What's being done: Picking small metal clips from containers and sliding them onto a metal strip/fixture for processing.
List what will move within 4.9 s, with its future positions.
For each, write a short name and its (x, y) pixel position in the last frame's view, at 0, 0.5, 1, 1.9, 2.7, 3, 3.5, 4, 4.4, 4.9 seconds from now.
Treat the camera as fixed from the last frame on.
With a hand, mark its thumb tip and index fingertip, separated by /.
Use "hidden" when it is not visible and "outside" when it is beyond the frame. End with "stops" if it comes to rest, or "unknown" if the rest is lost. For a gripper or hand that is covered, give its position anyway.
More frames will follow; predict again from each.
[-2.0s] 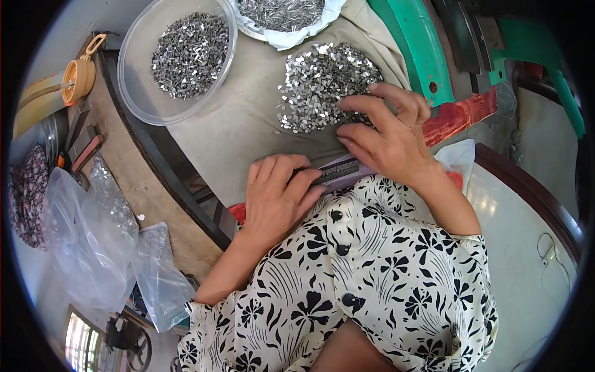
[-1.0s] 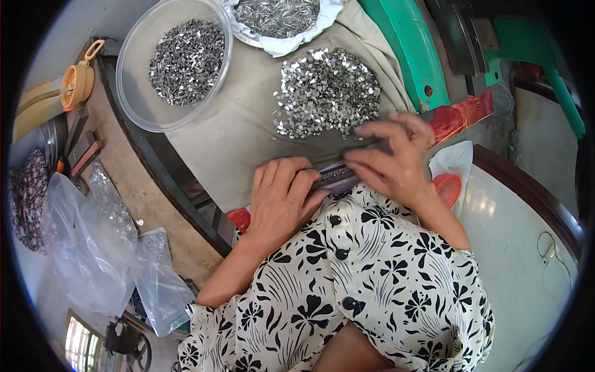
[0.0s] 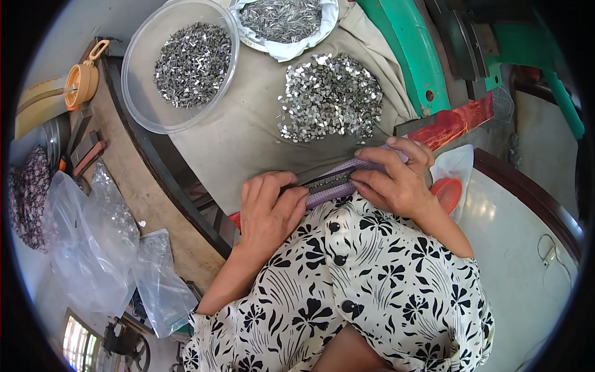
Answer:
dark slotted metal fixture bar: (324, 184) (325, 184) (324, 183) (322, 182) (332, 180) (333, 180) (332, 176) (323, 183) (319, 184) (311, 183)
left hand: (299, 200)/(301, 191) (300, 200)/(300, 190) (304, 204)/(297, 190) (299, 204)/(290, 194) (316, 200)/(323, 184) (320, 197)/(325, 184) (327, 195)/(333, 180) (299, 207)/(294, 190) (298, 208)/(301, 191) (279, 207)/(274, 198)
right hand: (358, 182)/(360, 178) (356, 184)/(355, 177) (356, 186)/(354, 179) (298, 143)/(289, 140) (363, 176)/(363, 169) (363, 181)/(362, 174) (357, 186)/(351, 182) (354, 189)/(346, 183) (361, 183)/(360, 176) outside

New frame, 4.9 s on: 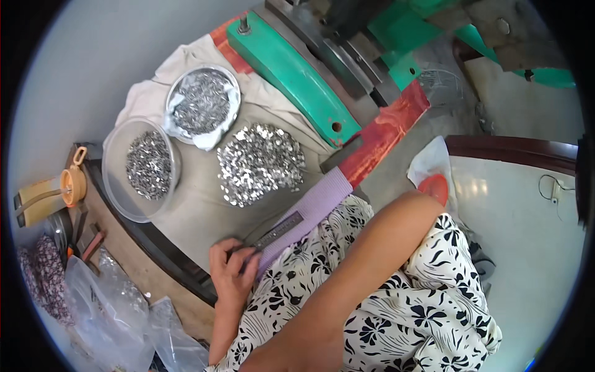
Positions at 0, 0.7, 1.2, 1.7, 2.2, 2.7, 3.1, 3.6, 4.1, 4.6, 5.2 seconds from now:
dark slotted metal fixture bar: (278, 232) (282, 229) (280, 229) (277, 231) (282, 230) (282, 229) (279, 216) (282, 216) (281, 215) (277, 217) (272, 222)
left hand: (256, 258)/(249, 251) (259, 253)/(253, 245) (269, 252)/(267, 239) (262, 256)/(251, 243) (264, 254)/(255, 242) (264, 253)/(260, 239) (263, 243)/(253, 226) (267, 240)/(258, 227) stops
right hand: outside outside (459, 371)/outside (351, 286)/(343, 282) (319, 222)/(306, 209) (320, 216)/(309, 210) (315, 204)/(305, 194) (316, 206)/(305, 196) (316, 209)/(312, 201) (306, 216)/(299, 211) (290, 215)/(287, 211)

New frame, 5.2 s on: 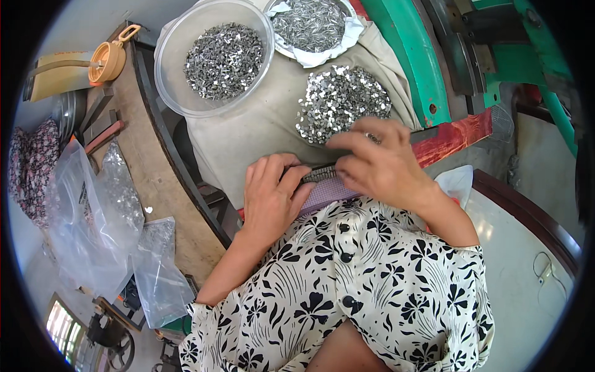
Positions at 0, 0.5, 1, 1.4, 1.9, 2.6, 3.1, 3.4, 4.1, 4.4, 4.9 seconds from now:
small bunch of metal pins: hidden hidden hidden hidden hidden (297, 40) outside outside outside outside (331, 27)
left hand: (307, 188)/(304, 171) (307, 188)/(307, 178) (306, 182)/(305, 167) (332, 158)/(334, 143) (355, 141)/(361, 124) outside outside outside outside outside (300, 5)/outside
right hand: (347, 173)/(347, 167) (355, 155)/(358, 149) (345, 182)/(344, 175) (323, 42)/(315, 33) (305, 45)/(297, 41) (308, 47)/(306, 40) outside outside outside outside (331, 28)/(338, 30)

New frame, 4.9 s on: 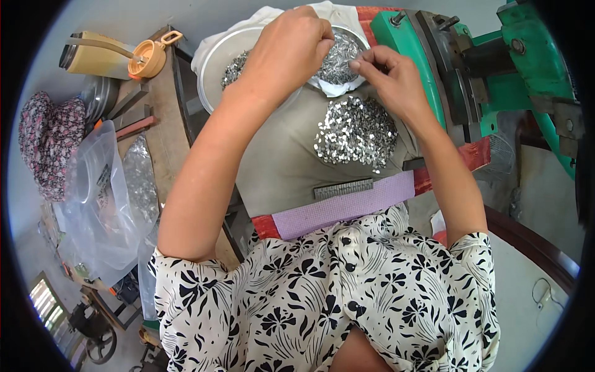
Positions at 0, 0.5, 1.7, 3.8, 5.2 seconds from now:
dark slotted metal fixture bar: (343, 189) (343, 189) (340, 190) (329, 195) (326, 195)
left hand: (327, 42)/(324, 37) (317, 187)/(320, 178) (321, 206)/(316, 186) (309, 210)/(304, 200) (309, 210)/(305, 199)
right hand: (350, 64)/(356, 66) (344, 177)/(348, 171) (342, 178)/(345, 170) (317, 197)/(318, 189) (331, 196)/(334, 185)

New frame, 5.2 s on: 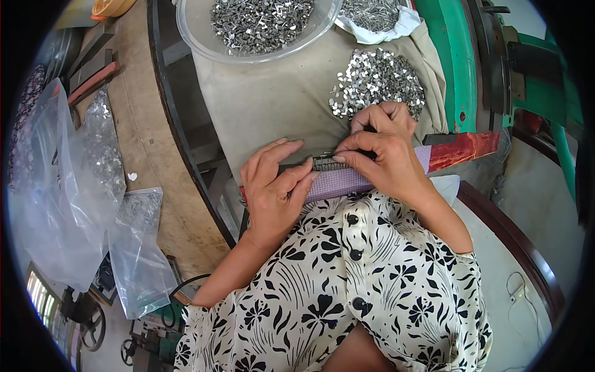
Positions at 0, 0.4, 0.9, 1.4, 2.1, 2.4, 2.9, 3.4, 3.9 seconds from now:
dark slotted metal fixture bar: (335, 163) (331, 165) (332, 163) (335, 163) (341, 162) (343, 161) (344, 162) (347, 161) (349, 160)
right hand: (339, 164)/(344, 151) (331, 163)/(336, 150) (340, 162)/(346, 151) (343, 163)/(346, 150) (353, 162)/(358, 151) (356, 162)/(360, 150) (352, 160)/(355, 147) (371, 148)/(374, 139) (366, 141)/(371, 135)

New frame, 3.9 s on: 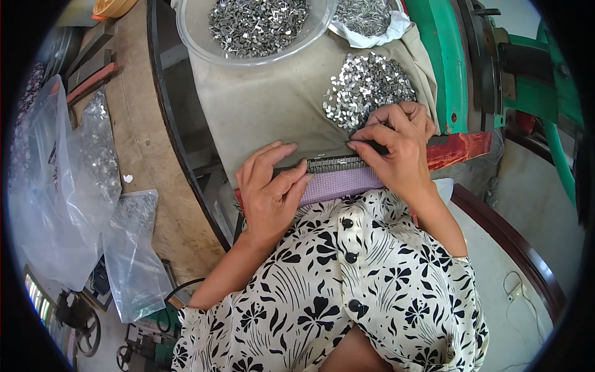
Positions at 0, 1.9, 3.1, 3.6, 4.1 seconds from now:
left hand: (304, 180)/(303, 166) (300, 182)/(296, 169) (297, 176)/(303, 161) (306, 157)/(304, 149) (292, 163)/(295, 153)
right hand: (357, 145)/(362, 139) (352, 163)/(356, 152) (387, 137)/(384, 129) (381, 149)/(380, 143) (365, 161)/(366, 154)

